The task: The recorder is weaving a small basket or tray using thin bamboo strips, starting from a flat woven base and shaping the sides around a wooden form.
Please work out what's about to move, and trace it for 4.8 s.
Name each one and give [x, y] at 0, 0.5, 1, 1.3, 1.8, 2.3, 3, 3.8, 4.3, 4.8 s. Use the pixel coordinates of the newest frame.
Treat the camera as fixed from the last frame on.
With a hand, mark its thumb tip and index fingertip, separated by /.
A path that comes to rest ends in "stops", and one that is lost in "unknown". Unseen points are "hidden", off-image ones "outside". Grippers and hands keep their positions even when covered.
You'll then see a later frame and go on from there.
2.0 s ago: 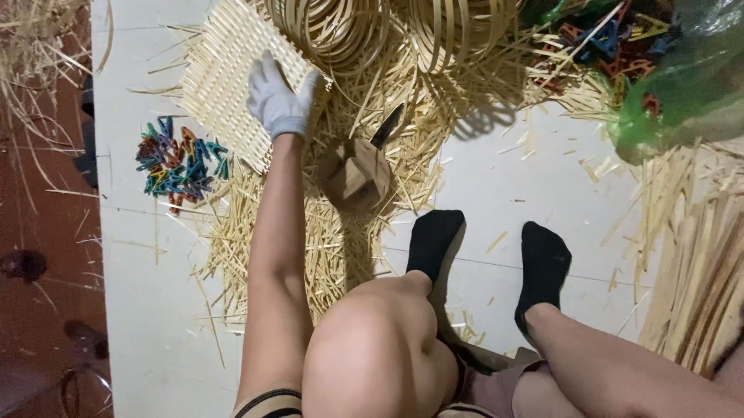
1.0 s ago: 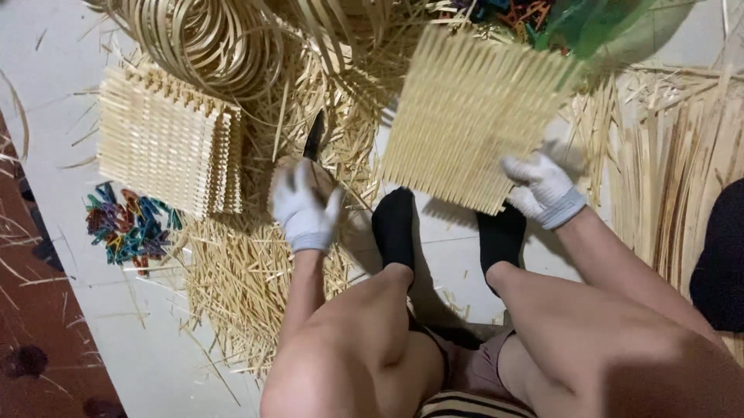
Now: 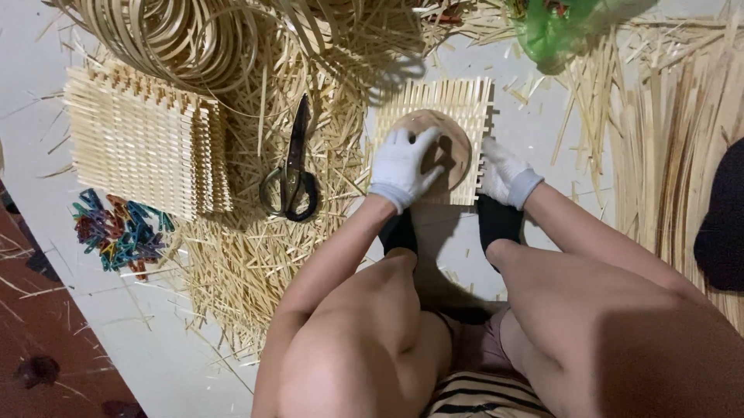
woven bamboo mat: [432, 139] [430, 142] [429, 142] [426, 141] [433, 144] [453, 148] [466, 146] [464, 151] [469, 140] [422, 130]
round wooden form: [429, 151] [433, 148] [431, 149] [429, 149] [433, 152] [456, 164] [469, 161] [465, 165] [466, 154] hidden
left hand: [438, 171]/[435, 132] [444, 166]/[446, 123] [442, 169]/[447, 125] [438, 168]/[442, 125] [441, 174]/[437, 129] [371, 109]/[376, 109] [331, 108]/[338, 113] [331, 107]/[333, 114] [322, 130]/[321, 131] [232, 255]/[221, 258]
right hand: [489, 134]/[471, 141] [476, 146]/[471, 147] [476, 146]/[470, 144] [477, 131]/[460, 137] [453, 145]/[447, 145] [492, 151]/[479, 149] [502, 149]/[489, 147] [498, 149]/[489, 149] [500, 144]/[489, 140] [441, 137]/[415, 132]

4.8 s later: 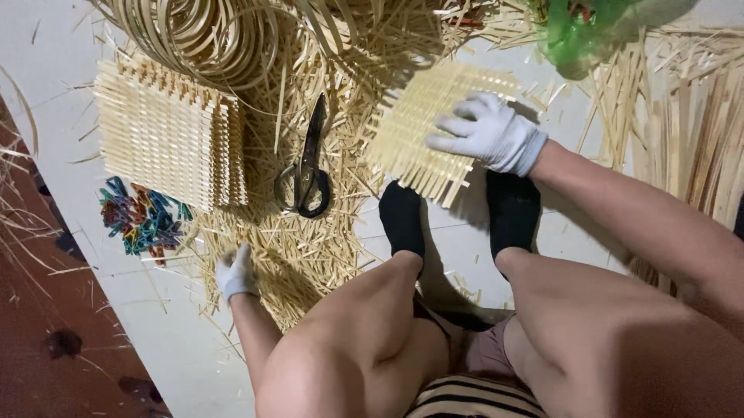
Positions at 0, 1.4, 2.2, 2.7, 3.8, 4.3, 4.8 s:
woven bamboo mat: [442, 130] [468, 138] [464, 134] [465, 132] [459, 117] [460, 118] [463, 122]
left hand: [248, 246]/[237, 248] [447, 116]/[436, 76] [443, 108]/[448, 72] [445, 107]/[432, 68] [436, 151]/[453, 115] [430, 163]/[455, 122] [468, 183]/[461, 129]
right hand: [461, 138]/[434, 132] [480, 148]/[482, 64] [477, 142]/[484, 71] [478, 140]/[486, 63] [482, 155]/[480, 102] [479, 169]/[479, 110] [473, 178]/[479, 121]

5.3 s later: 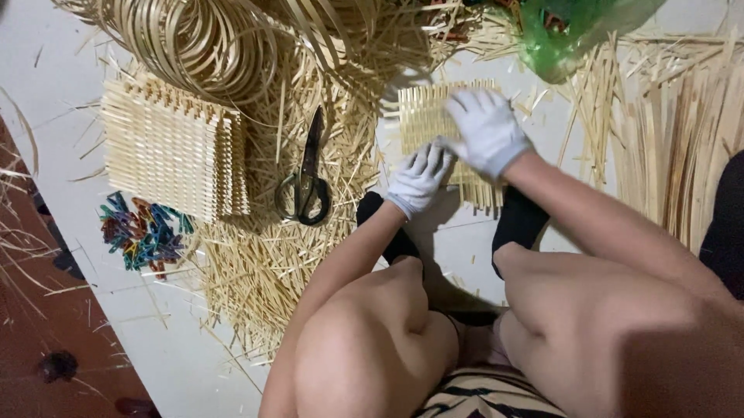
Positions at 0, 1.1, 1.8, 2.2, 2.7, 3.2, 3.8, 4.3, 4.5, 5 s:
bamboo hoop: hidden hidden hidden [260, 95] [397, 121] [427, 137] [447, 131] [427, 149] [440, 145] [447, 136]
left hand: [455, 186]/[451, 150] [422, 152]/[399, 140] [415, 150]/[398, 144] [308, 132]/[301, 129] [391, 178]/[392, 166] [363, 151]/[356, 144] [351, 208]/[326, 196] [357, 159]/[341, 127] [398, 149]/[389, 120] [403, 140]/[396, 126]
right hand: [445, 149]/[451, 106] [469, 152]/[498, 131] [472, 170]/[447, 151] [471, 167]/[441, 148] [453, 128]/[450, 113] [480, 135]/[476, 123] [494, 131]/[492, 117] [477, 141]/[476, 124] [485, 138]/[490, 118] [488, 128]/[494, 110]

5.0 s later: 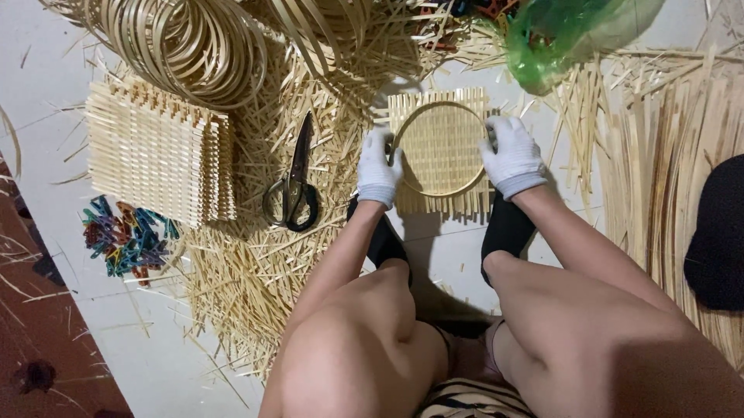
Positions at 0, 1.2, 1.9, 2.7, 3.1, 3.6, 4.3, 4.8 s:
woven bamboo mat: [439, 151] [443, 165] [446, 195] [447, 198] [443, 193] [438, 191] [443, 196] [446, 195]
bamboo hoop: [442, 149] [444, 154] [447, 190] [448, 193] [443, 188] [439, 185] [445, 189] [447, 190]
left hand: [398, 151]/[391, 137] [403, 156]/[396, 135] [404, 190]/[400, 170] [430, 156]/[436, 144] [435, 151]/[438, 141] [428, 150]/[437, 137] [413, 161]/[414, 152] [423, 195]/[415, 189]
right hand: [483, 142]/[489, 124] [483, 151]/[488, 128] [485, 184]/[489, 163] [462, 158]/[459, 146] [460, 152]/[457, 145] [444, 136]/[447, 140] [421, 148]/[426, 149] [401, 166]/[410, 160]

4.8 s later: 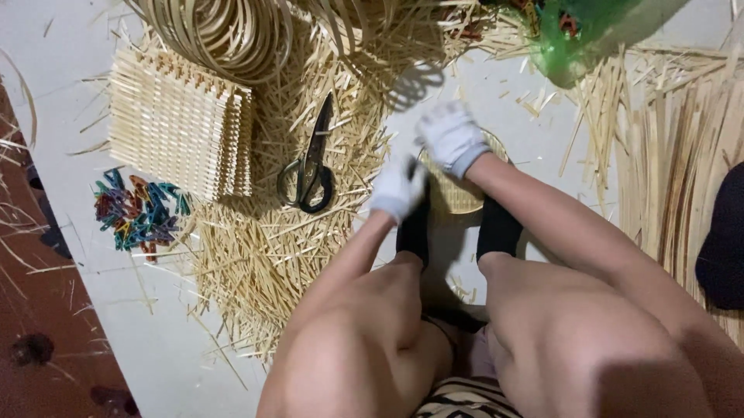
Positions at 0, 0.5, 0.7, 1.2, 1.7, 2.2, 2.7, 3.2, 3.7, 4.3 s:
woven bamboo mat: [463, 172] [457, 171] [463, 158] [462, 174] [451, 178] [449, 178] [456, 134] [463, 141] [481, 154] [483, 145]
bamboo hoop: [463, 171] [457, 171] [463, 158] [462, 176] [451, 176] [449, 176] [455, 144] [460, 144] [475, 161] [483, 147]
left hand: [437, 175]/[428, 170] [442, 200]/[440, 212] [428, 164]/[420, 171] [442, 143]/[434, 143] [415, 152]/[418, 144] [415, 149]/[419, 146] [423, 149]/[420, 119] [430, 152]/[426, 126] [457, 183]/[451, 158] [371, 153]/[373, 157]
right hand: [418, 143]/[427, 139] [408, 135]/[429, 144] [446, 102]/[462, 121] [479, 139]/[480, 125] [432, 134]/[435, 130] [430, 129]/[445, 142] [493, 112]/[491, 107] [482, 146]/[484, 129] [488, 175]/[484, 153] [519, 173]/[512, 161]

